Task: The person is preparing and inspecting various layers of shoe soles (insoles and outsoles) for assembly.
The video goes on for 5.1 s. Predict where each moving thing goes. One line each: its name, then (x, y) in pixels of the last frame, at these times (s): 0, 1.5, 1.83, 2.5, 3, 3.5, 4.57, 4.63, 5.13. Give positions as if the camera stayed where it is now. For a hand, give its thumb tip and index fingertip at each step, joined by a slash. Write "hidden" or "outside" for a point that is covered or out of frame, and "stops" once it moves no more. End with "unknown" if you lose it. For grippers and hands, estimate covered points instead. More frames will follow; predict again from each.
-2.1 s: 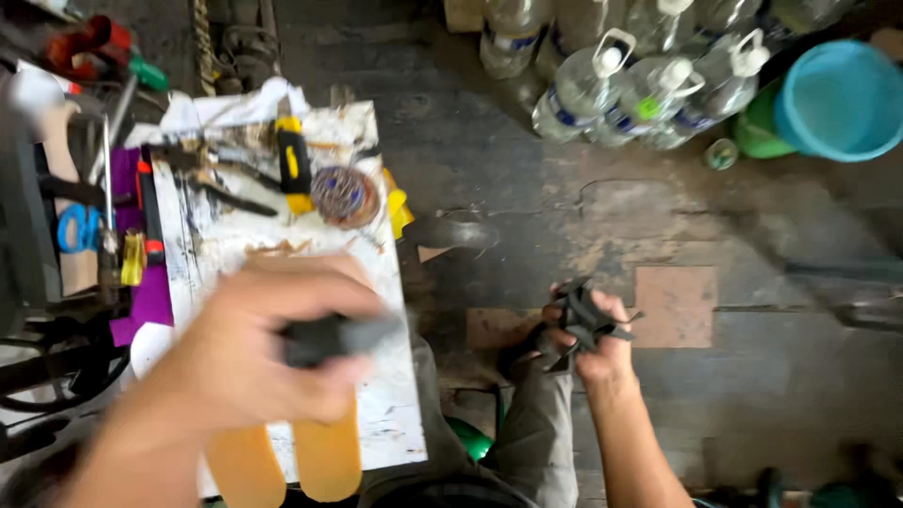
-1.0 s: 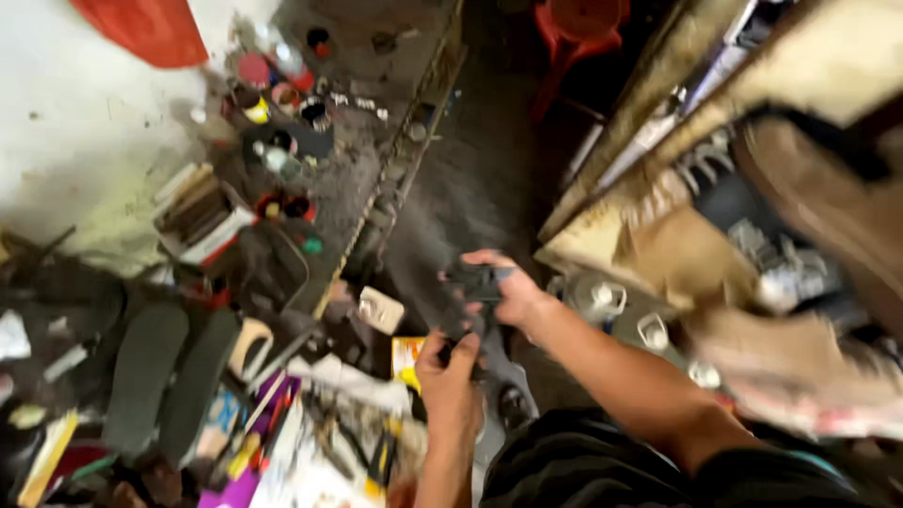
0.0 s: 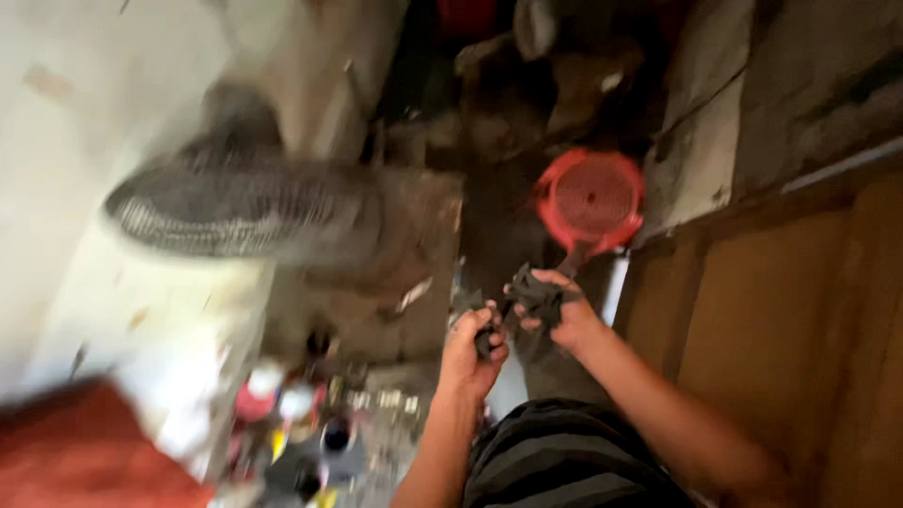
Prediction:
left hand: (489, 301)/(489, 299) (504, 198)/(498, 206) (547, 251)/(533, 245) (478, 434)/(495, 431) (488, 493)/(502, 497) outside outside outside outside
right hand: (527, 259)/(520, 270) (543, 160)/(550, 177) (527, 160)/(538, 172) (491, 401)/(494, 396) (443, 419)/(444, 413) (401, 498)/(401, 492) outside outside outside

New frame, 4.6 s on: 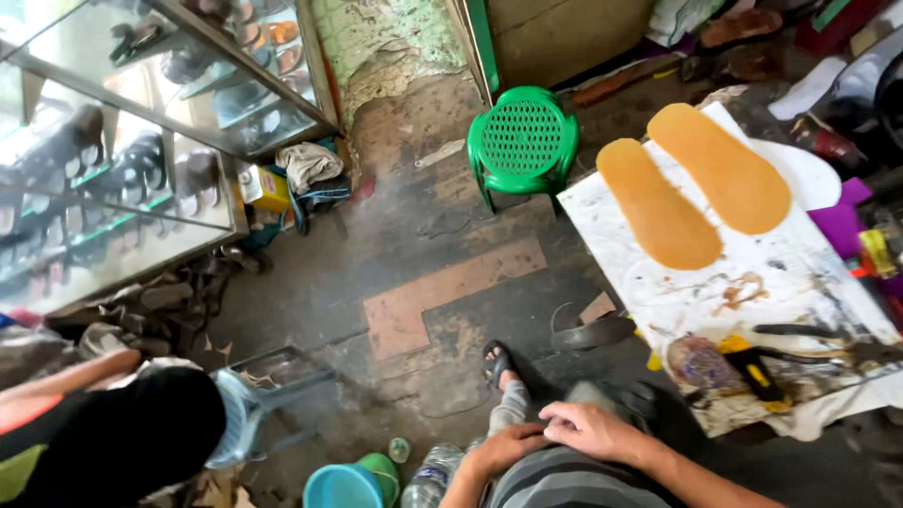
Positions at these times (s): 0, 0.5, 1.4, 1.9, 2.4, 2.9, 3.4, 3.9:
green plastic stool: (522, 140) (522, 140) (572, 117) (620, 105) (622, 109) hidden hidden hidden
left hand: (550, 442)/(556, 439) (481, 309)/(486, 311) (588, 155)/(596, 157) (623, 146)/(650, 138) (655, 174)/(660, 171) (620, 163)/(621, 170) (637, 159)/(633, 165) (663, 134)/(660, 141)
right hand: (552, 433)/(544, 420) (547, 332)/(546, 328) (472, 295)/(481, 293) unknown

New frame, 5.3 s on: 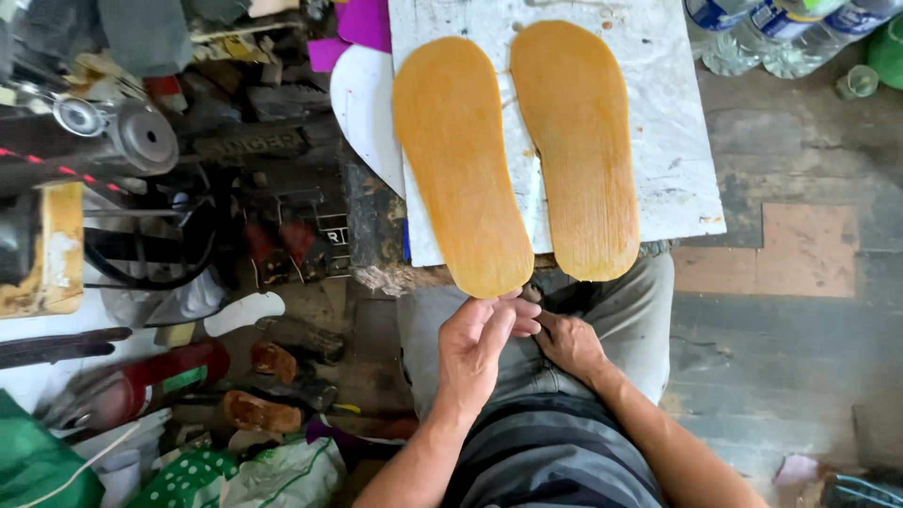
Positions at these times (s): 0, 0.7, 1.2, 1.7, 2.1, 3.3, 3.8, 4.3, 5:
tan rubber sole: (460, 165) (435, 128) (432, 129) (432, 129) (432, 129) (448, 33) (449, 32) (453, 58) (453, 58)
tan rubber sole: (578, 148) (578, 148) (578, 148) (548, 105) (564, 77) stops
amber glue jar: outside outside outside outside outside hidden outside (643, 229) (564, 217)
left hand: (509, 310)/(521, 293) (436, 251)/(460, 267) (608, 333)/(581, 301) (590, 238)/(581, 210) (586, 213)/(568, 177) (487, 109)/(476, 98) (463, 89)/(467, 80) (593, 299)/(575, 239) (494, 251)/(491, 208)
right hand: (535, 330)/(536, 325) (533, 327)/(533, 319) (564, 307)/(554, 294) (529, 323)/(523, 314) (530, 324)/(528, 317) unknown

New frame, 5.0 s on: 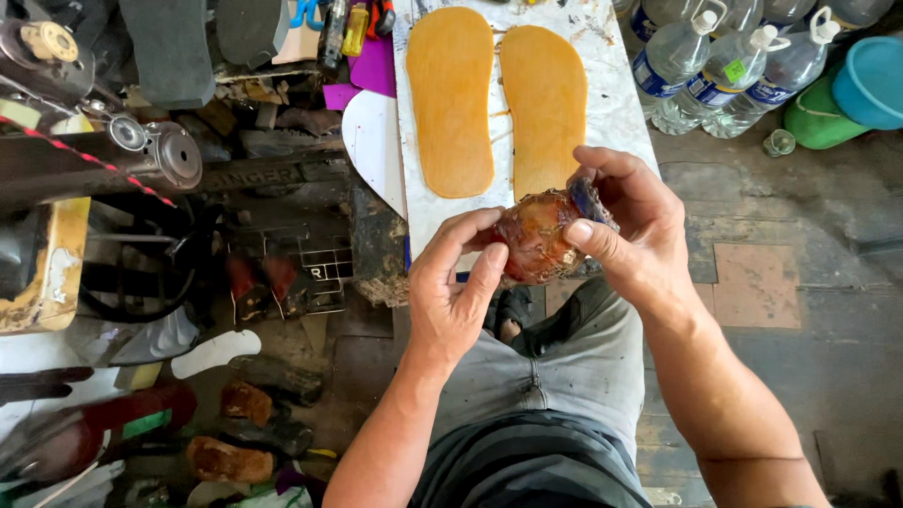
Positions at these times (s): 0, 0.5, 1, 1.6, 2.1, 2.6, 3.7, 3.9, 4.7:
amber glue jar: (550, 234) (678, 184) (643, 175) (633, 177) (633, 177) (633, 177) (633, 177) (633, 177) (649, 86)
left hand: (501, 248)/(497, 214) (481, 316)/(488, 305) (467, 365)/(446, 337) (468, 352)/(451, 331) (470, 356)/(454, 327) (465, 344)/(443, 312) (465, 300)/(447, 335) (466, 302)/(442, 308) (463, 298)/(433, 270)
right hand: (569, 232)/(584, 156) (641, 188)/(683, 123) (613, 190)/(674, 110) (684, 264)/(702, 251) (584, 295)/(580, 292) (580, 309)/(576, 298) (580, 299)/(579, 289) (721, 259)/(739, 246) (622, 120)/(712, 26)

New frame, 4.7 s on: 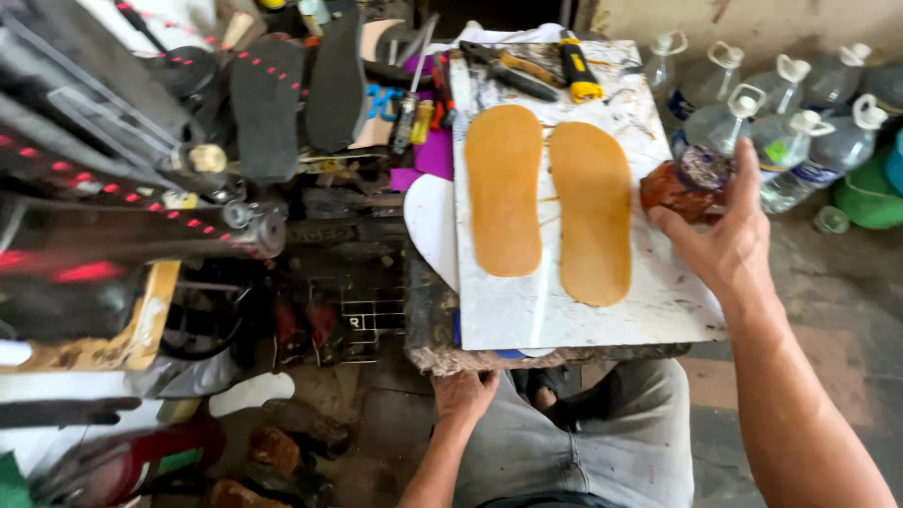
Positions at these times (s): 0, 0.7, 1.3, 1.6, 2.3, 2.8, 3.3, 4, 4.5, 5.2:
dark grey foam sole: (267, 107) (267, 107) (266, 102) (259, 100) (525, 149) (634, 278) (577, 340) (481, 362) (569, 385) (591, 339)
left hand: (497, 365)/(469, 334) (366, 237)/(364, 223) (306, 175)/(264, 138) (278, 156)/(243, 140) (465, 321)/(432, 282) (584, 423)/(571, 389) (537, 418)/(515, 352) (488, 400)/(467, 360) (469, 424)/(437, 357) (409, 254)/(400, 243)
right hand: (661, 217)/(747, 141) (689, 269)/(762, 231) (693, 271)/(754, 232) (696, 269)/(745, 232) (707, 281)/(724, 257) (628, 346)/(616, 293) (611, 404)/(580, 360) (565, 448)/(553, 390) (686, 384)/(684, 354) (706, 335)/(701, 314)

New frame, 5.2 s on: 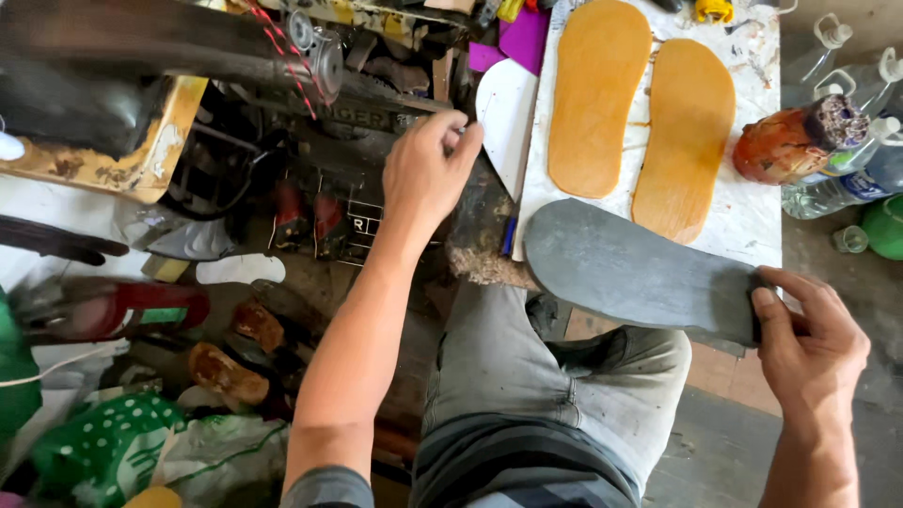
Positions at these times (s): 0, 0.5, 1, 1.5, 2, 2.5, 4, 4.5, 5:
dark grey foam sole: (642, 274) (673, 275) (678, 278) (693, 272) (687, 273) (649, 266) (639, 250) (632, 250) hidden
blue insole template: hidden hidden hidden hidden hidden (532, 327) (458, 423) (530, 335) (635, 260)
left hand: (484, 130)/(469, 118) (486, 116)/(481, 93) (498, 223)/(493, 195) (542, 287)/(538, 286) (544, 271)/(535, 283) (497, 352)/(497, 359) (288, 487)/(311, 501) (430, 271)/(462, 281) (583, 231)/(585, 158)
right hand: (767, 294)/(770, 272) (795, 297)/(795, 276) (807, 290)/(779, 275) (815, 277)/(794, 257) (813, 275)/(790, 258) (789, 276)/(792, 258) (585, 306)/(601, 254) (678, 381)/(684, 324) (806, 322)/(814, 276)

